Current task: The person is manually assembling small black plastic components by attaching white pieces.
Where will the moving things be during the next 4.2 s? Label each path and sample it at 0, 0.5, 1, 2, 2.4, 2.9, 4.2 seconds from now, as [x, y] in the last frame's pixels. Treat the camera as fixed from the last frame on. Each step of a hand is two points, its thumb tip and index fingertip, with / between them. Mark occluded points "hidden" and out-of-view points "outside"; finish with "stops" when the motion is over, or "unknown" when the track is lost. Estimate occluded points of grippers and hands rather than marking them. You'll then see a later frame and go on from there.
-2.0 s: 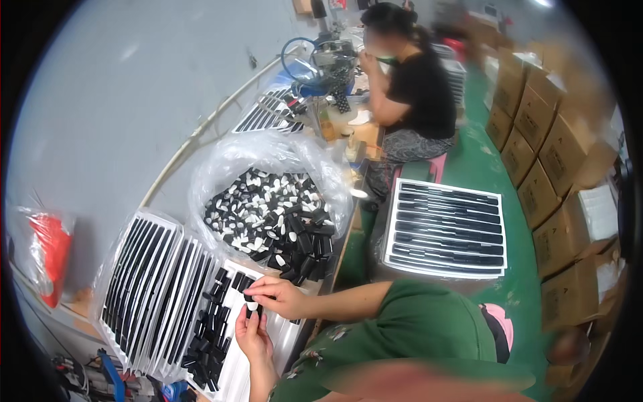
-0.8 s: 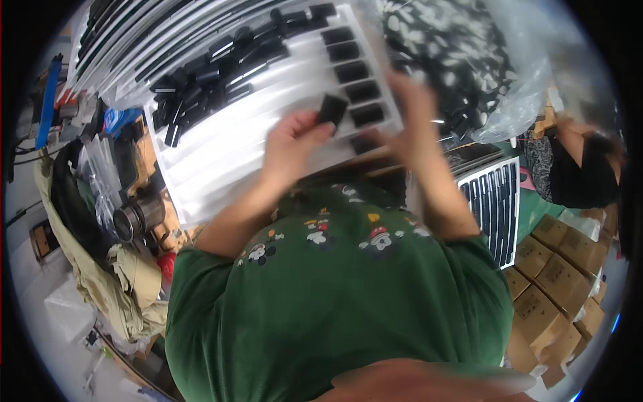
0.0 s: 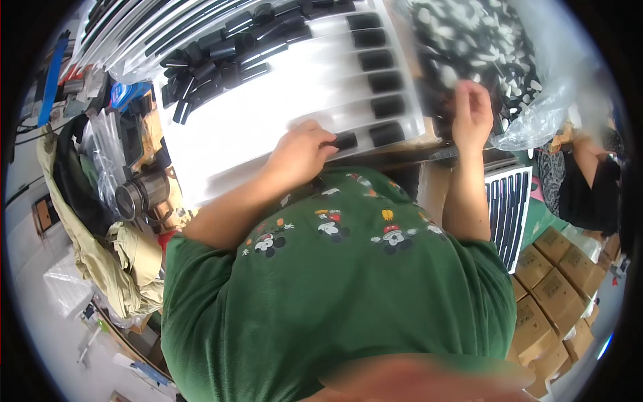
black plastic cap: [343, 142] [369, 137] stops
black plastic cap: hidden [260, 72] [338, 65] [376, 104] [352, 108] [364, 115] [364, 115]
small white brush with black base: [455, 81] [443, 88] [384, 75] [377, 88] hidden hidden hidden
small white brush with black base: hidden hidden hidden hidden hidden [507, 62] [377, 69]
left hand: [334, 152]/[333, 140] [263, 77]/[258, 63] [314, 76]/[313, 57] [369, 110]/[367, 101] [352, 113]/[351, 99] [309, 79]/[307, 68] [354, 77]/[357, 82]
right hand: [458, 88]/[458, 85] [456, 90]/[456, 86] [379, 77]/[390, 66] [360, 132]/[375, 82] [470, 81]/[484, 69] [501, 66]/[504, 54] [376, 87]/[377, 61]

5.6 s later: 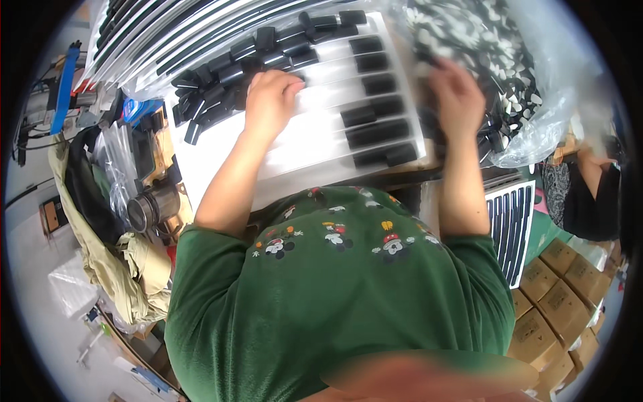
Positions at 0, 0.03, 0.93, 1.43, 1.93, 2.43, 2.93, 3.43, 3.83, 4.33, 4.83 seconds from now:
black plastic cap: [297, 81] [300, 82] [362, 108] [352, 87] stops
black plastic cap: hidden hidden hidden hidden hidden [296, 62] [370, 104] [332, 65] stops
black plastic cap: hidden hidden hidden hidden hidden hidden hidden hidden [267, 85] [358, 103] [323, 119]
small white brush with black base: [430, 58] [422, 60] [368, 90] hidden hidden hidden hidden hidden hidden hidden hidden
small white brush with black base: hidden hidden hidden hidden [479, 55] [407, 57] [373, 87] hidden hidden hidden hidden
small white brush with black base: hidden hidden hidden hidden hidden hidden hidden hidden [464, 66] [364, 86] hidden
left hand: [301, 91]/[298, 80] [305, 91]/[302, 80] [351, 102]/[352, 94] [349, 86]/[345, 72] [257, 71]/[256, 51] [304, 74]/[302, 50] [362, 107]/[369, 103] [328, 69]/[327, 57] [268, 94]/[270, 77] [354, 108]/[349, 96] [320, 123]/[316, 113]
right hand: [434, 73]/[437, 56] [422, 73]/[425, 56] [352, 133]/[369, 79] [478, 56]/[482, 51] [476, 59]/[473, 45] [407, 71]/[412, 50] [361, 126]/[372, 77] [462, 73]/[464, 78] [470, 74]/[477, 60] [360, 128]/[362, 79] [449, 99]/[449, 77]

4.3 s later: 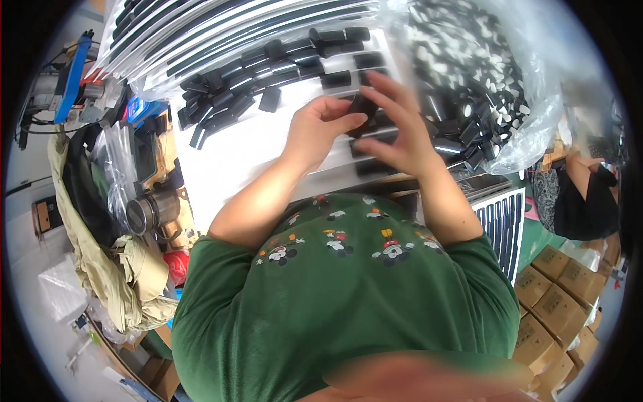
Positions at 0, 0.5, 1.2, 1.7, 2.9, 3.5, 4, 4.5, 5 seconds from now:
black plastic cap: [361, 113] [327, 129] [337, 173] stops
black plastic cap: [270, 98] [270, 98] [305, 91] [329, 108] [341, 124] [321, 152] [332, 152] stops
black plastic cap: hidden hidden hidden hidden hidden hidden [242, 107] [335, 120] [371, 130]
small white brush with black base: hidden hidden [465, 104] [384, 106] hidden hidden hidden hidden hidden
small white brush with black base: hidden hidden hidden hidden hidden [513, 125] [436, 113] [363, 109] [372, 118]
left hand: [356, 118]/[351, 107] [323, 133]/[319, 124] [320, 118]/[306, 99] [334, 110]/[333, 91] [335, 125]/[334, 113] [326, 162]/[321, 145] [243, 110]/[236, 96] [329, 126]/[331, 110] [361, 138]/[361, 134]
right hand: [362, 136]/[366, 90] [441, 110]/[441, 89] [467, 105]/[474, 97] [390, 114]/[405, 97] [426, 138]/[441, 114] [520, 125]/[520, 120] [438, 122]/[444, 96] [370, 118]/[377, 95] [363, 147]/[372, 108]

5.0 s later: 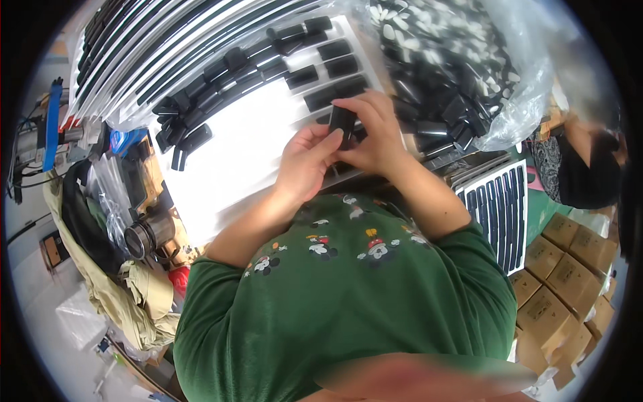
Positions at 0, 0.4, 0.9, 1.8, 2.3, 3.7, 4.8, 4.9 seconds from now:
black plastic cap: [341, 127] [289, 137] [293, 134] stops
black plastic cap: [179, 159] [179, 159] [183, 150] [324, 114] [277, 114] stops
black plastic cap: hidden hidden [200, 136] [200, 136] [203, 134] [285, 94] [259, 98] [259, 98]
small white brush with black base: hidden [426, 42] [418, 55] [328, 101] hidden hidden hidden hidden
small white brush with black base: hidden hidden hidden hidden hidden hidden [303, 121] [314, 115]
left hand: [336, 134]/[337, 130] [289, 142]/[279, 137] [198, 149]/[185, 142] [312, 133]/[310, 125] [215, 136]/[206, 125] [282, 110]/[278, 100] [311, 145]/[305, 132] [313, 144]/[311, 134]
right hand: [341, 143]/[341, 103] [415, 44]/[425, 32] [422, 59]/[431, 47] [333, 137]/[328, 92] [436, 54]/[443, 44] [373, 77]/[383, 51] [316, 125]/[308, 109] [323, 141]/[313, 106]

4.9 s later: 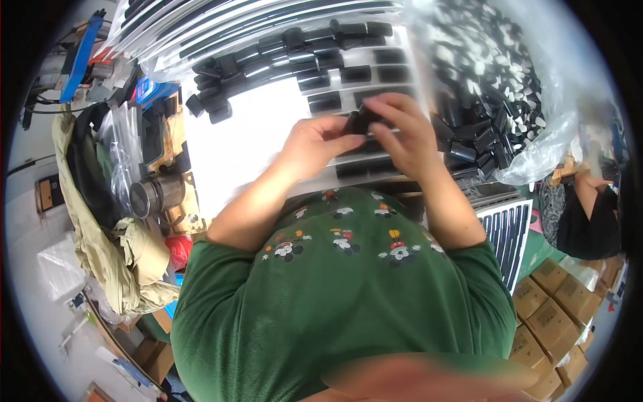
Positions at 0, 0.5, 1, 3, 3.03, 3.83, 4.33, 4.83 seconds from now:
black plastic cap: [357, 123] [355, 111] [281, 86] hidden hidden [282, 90] stops
black plastic cap: hidden hidden hidden [347, 116] [349, 116] [288, 111] [308, 106] [308, 106]
black plastic cap: hidden hidden hidden hidden hidden hidden [210, 88] [341, 123]
small white brush with black base: hidden hidden [455, 54] [350, 102] [352, 102] hidden hidden hidden
small white brush with black base: hidden hidden hidden hidden hidden [478, 58] [463, 74] [349, 110]
left hand: [356, 138]/[355, 129] [344, 130]/[338, 114] [277, 95]/[269, 87] [343, 126]/[338, 115] [345, 125]/[340, 114] [297, 107]/[266, 83] [224, 102]/[219, 84] [340, 138]/[337, 116]
right hand: [369, 138]/[370, 102] [358, 148]/[365, 99] [454, 60]/[453, 38] [346, 137]/[350, 95] [346, 136]/[351, 93] [468, 55]/[474, 57] [457, 78]/[461, 69] [344, 143]/[349, 98]

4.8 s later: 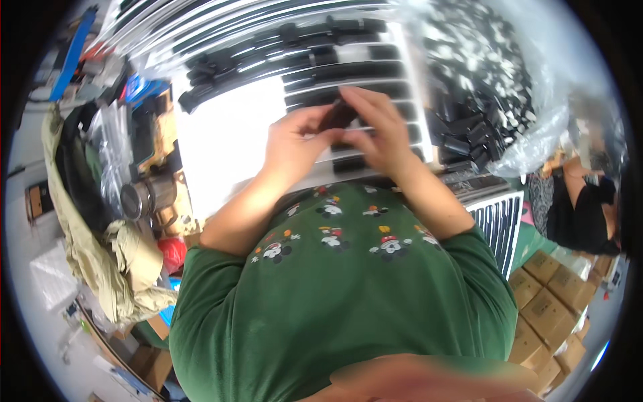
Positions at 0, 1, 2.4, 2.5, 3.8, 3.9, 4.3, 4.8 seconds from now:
black plastic cap: [337, 119] [309, 124] hidden hidden hidden hidden hidden hidden
small white brush with black base: hidden [449, 75] [354, 115] [351, 114] hidden hidden hidden hidden
small white brush with black base: hidden hidden hidden hidden [366, 98] [361, 105] [361, 105] [360, 111]
left hand: [335, 134]/[332, 112] [306, 131]/[294, 117] [331, 128]/[343, 131] [330, 128]/[340, 130] [334, 118]/[336, 110] [342, 115]/[340, 111] [313, 116]/[317, 93] [327, 122]/[333, 123]
right hand: [340, 138]/[346, 93] [448, 77]/[452, 68] [342, 150]/[350, 103] [341, 151]/[346, 102] [381, 105]/[384, 82] [378, 111]/[381, 87] [376, 115]/[377, 91] [375, 118]/[375, 93]

